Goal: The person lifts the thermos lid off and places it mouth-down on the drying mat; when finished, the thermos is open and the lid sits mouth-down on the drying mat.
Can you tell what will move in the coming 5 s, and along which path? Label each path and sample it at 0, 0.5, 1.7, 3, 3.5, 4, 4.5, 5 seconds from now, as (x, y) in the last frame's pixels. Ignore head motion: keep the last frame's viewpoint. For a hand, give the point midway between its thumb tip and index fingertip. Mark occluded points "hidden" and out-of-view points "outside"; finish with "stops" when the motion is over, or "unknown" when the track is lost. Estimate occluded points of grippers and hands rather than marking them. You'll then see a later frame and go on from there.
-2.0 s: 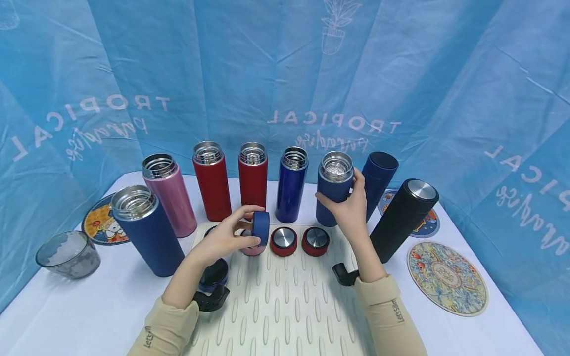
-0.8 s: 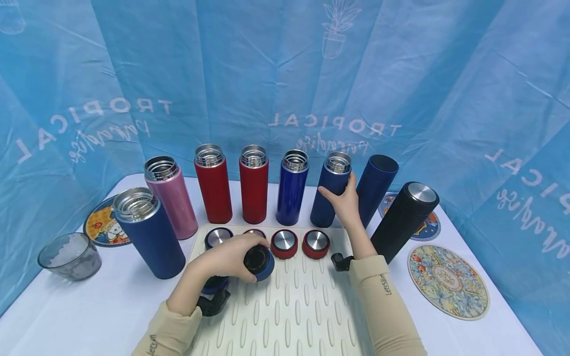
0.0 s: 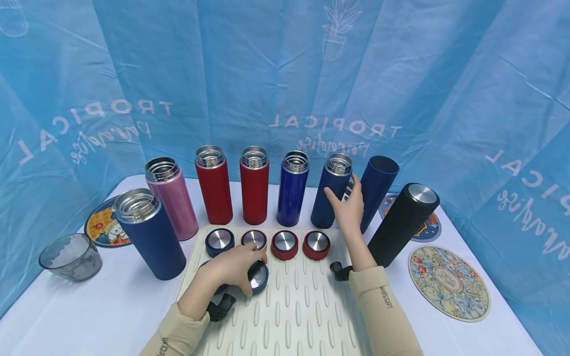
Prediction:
navy blue thermos: (375, 191) (375, 191) (370, 194) (335, 197) (324, 219) (326, 236) (323, 241) (322, 240)
navy blue thermos lid: (383, 168) (383, 168) (383, 168) (321, 172) (283, 204) (274, 231) (269, 238) (265, 238)
left hand: (252, 278) (254, 278) (249, 236) (250, 235) (250, 222) (266, 231) (264, 237) (261, 238)
right hand: (334, 179) (355, 181) (367, 187) (326, 192) (304, 214) (293, 233) (289, 241) (287, 242)

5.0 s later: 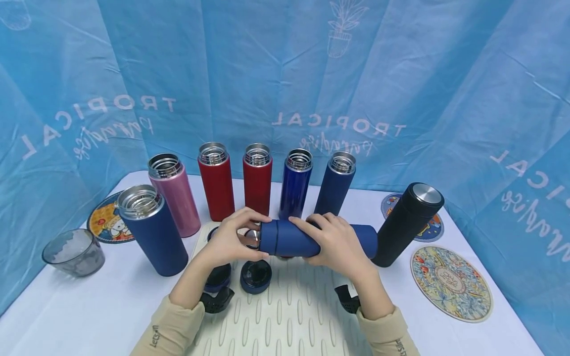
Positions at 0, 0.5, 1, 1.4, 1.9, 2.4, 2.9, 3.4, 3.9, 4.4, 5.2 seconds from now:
left hand: (264, 236) (263, 226) (263, 229) (262, 228) (262, 221) (263, 230) (261, 223) (262, 227) (263, 228) (262, 225) (264, 232)

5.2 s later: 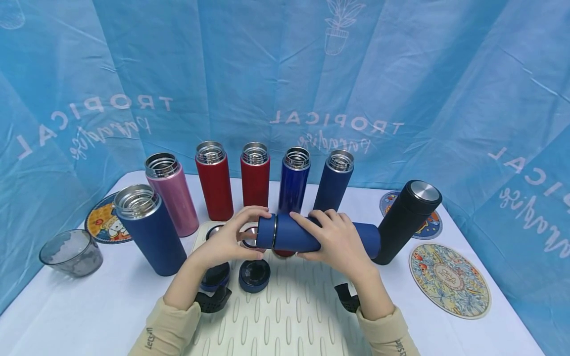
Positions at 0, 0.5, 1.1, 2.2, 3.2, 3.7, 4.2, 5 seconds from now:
navy blue thermos: (327, 236) hidden hidden (324, 230) (351, 193) (368, 188) (372, 191) (372, 192)
navy blue thermos lid: (266, 231) (264, 231) (262, 231) (256, 226) (256, 225) (257, 227) (259, 228) (278, 243)
left hand: (262, 231) (261, 224) (258, 221) (254, 216) (252, 215) (254, 217) (256, 218) (277, 241)

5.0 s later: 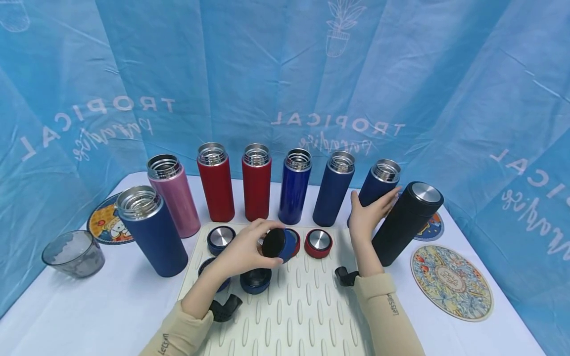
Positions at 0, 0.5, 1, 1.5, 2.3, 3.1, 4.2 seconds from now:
navy blue thermos lid: (279, 244) (290, 265) (291, 271) (289, 274) stops
black thermos: (404, 226) (404, 226) (404, 226) (404, 226) (401, 228) (381, 225) (326, 236)
black thermos lid with steel top: (424, 195) (424, 195) (424, 195) (424, 195) (424, 196) (375, 191) (272, 232)
left hand: (278, 242) (288, 264) (290, 269) (289, 271) (290, 273) (282, 257) (261, 228)
right hand: (371, 187) (365, 186) (416, 178) (436, 193) (390, 220) (365, 212) (293, 234)

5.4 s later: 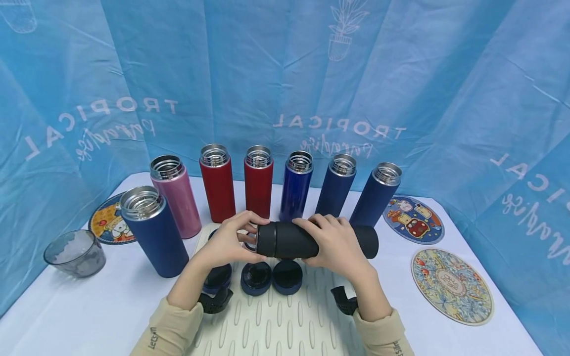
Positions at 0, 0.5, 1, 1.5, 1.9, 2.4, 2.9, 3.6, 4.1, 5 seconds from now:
left hand: (262, 239) (260, 236) (259, 228) (257, 225) (257, 218) (263, 230) (261, 220) (265, 227) (262, 220) (265, 229)

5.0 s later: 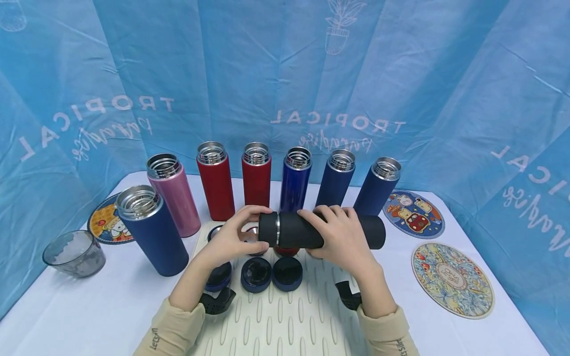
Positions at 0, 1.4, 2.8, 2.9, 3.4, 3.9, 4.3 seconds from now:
black thermos: (331, 230) (331, 224) (404, 225) stops
black thermos lid with steel top: (267, 229) (261, 226) (264, 231) (264, 230) (271, 235) (323, 259) (334, 271)
left hand: (264, 227) (256, 214) (260, 220) (260, 220) (270, 224) (321, 256) (331, 270)
right hand: (296, 230) (304, 222) (404, 215) (404, 216) stops

